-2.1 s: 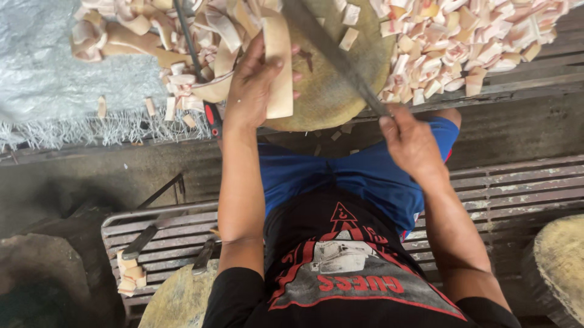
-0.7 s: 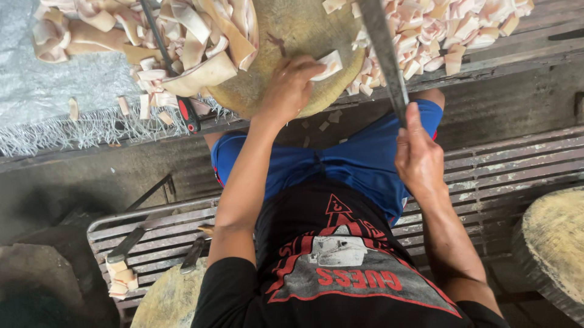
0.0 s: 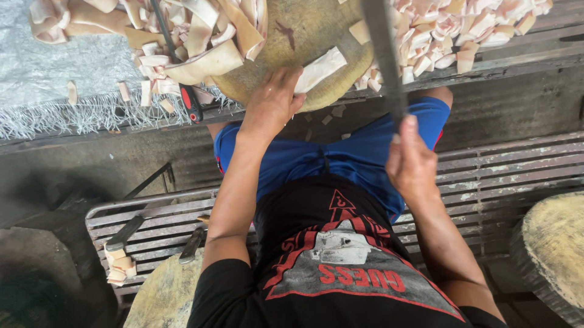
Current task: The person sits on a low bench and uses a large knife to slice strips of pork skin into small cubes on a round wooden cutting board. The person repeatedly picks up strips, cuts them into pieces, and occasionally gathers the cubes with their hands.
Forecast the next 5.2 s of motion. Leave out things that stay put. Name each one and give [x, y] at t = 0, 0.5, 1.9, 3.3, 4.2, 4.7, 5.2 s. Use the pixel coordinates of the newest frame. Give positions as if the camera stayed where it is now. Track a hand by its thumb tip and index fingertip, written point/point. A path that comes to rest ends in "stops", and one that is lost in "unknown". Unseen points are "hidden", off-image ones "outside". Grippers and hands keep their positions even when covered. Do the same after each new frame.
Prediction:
large long-bladed knife: [387, 56] [347, 66] [343, 81] [359, 54] [343, 59] [355, 52] [366, 53]
curved pork skin strip: [207, 66] [207, 66] [217, 64] [335, 73] [317, 82] stops
left hand: [301, 97]/[299, 70] [312, 90]/[309, 69] [222, 72]/[198, 41] [324, 87]/[323, 66] [294, 110]/[298, 87] [305, 107]/[302, 87] [311, 101]/[308, 82]
right hand: [396, 136]/[405, 110] [390, 139]/[395, 113] [389, 144]/[394, 124] [394, 138]/[397, 105] [385, 140]/[386, 110] [387, 137]/[392, 109] [391, 138]/[398, 110]

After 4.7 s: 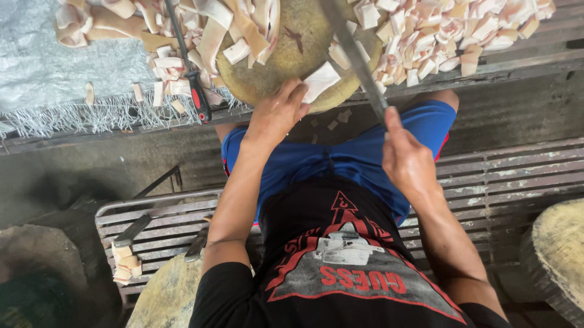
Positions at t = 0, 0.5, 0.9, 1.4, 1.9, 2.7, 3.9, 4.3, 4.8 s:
large long-bladed knife: [356, 56] [366, 57] [343, 68] [345, 69] [358, 31] [382, 55] [366, 57] [404, 66] [380, 65]
tan pork skin strip: [251, 35] [251, 35] [251, 35] [251, 35] [234, 17] [322, 76] [328, 67] [329, 66] [319, 78]
left hand: [308, 110]/[305, 90] [314, 104]/[311, 85] [320, 103]/[312, 86] [286, 67]/[271, 43] [236, 37]/[229, 17] [308, 88]/[311, 76] [305, 82]/[305, 70] [322, 85]/[322, 63] [313, 97]/[309, 71]
right hand: [388, 139]/[392, 111] [391, 140]/[398, 113] [382, 151]/[382, 121] [382, 147]/[383, 119] [410, 92]/[401, 65] [400, 119]/[409, 86] [398, 141]/[401, 112] [420, 144]/[437, 121] [404, 152]/[410, 124]

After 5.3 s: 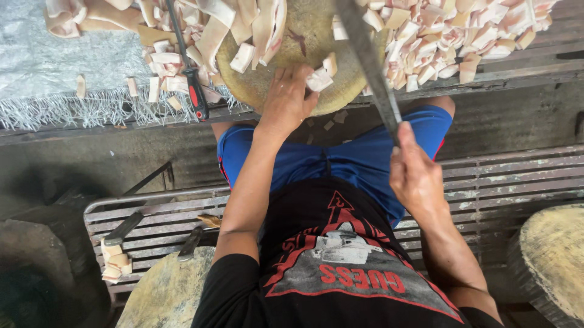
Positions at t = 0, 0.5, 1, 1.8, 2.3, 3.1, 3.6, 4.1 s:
large long-bladed knife: [370, 64] [348, 65] [367, 40] [374, 43] [444, 54] [374, 48] [410, 59] [388, 61]
long pork skin strip: [277, 31] [277, 31] [275, 13] [316, 24] [331, 66] [329, 64] [334, 63] [328, 75]
left hand: [315, 95]/[310, 72] [270, 59]/[260, 34] [274, 46]/[264, 29] [301, 69]/[303, 50] [291, 99]/[302, 79] [297, 97]/[298, 79] [313, 94]/[320, 73] [314, 94]/[319, 72]
right hand: [396, 152]/[402, 127] [386, 153]/[389, 124] [394, 112]/[397, 82] [399, 111]/[404, 82] [432, 129]/[454, 104] [403, 136]/[407, 106] [425, 141]/[441, 116] [408, 144]/[417, 119]

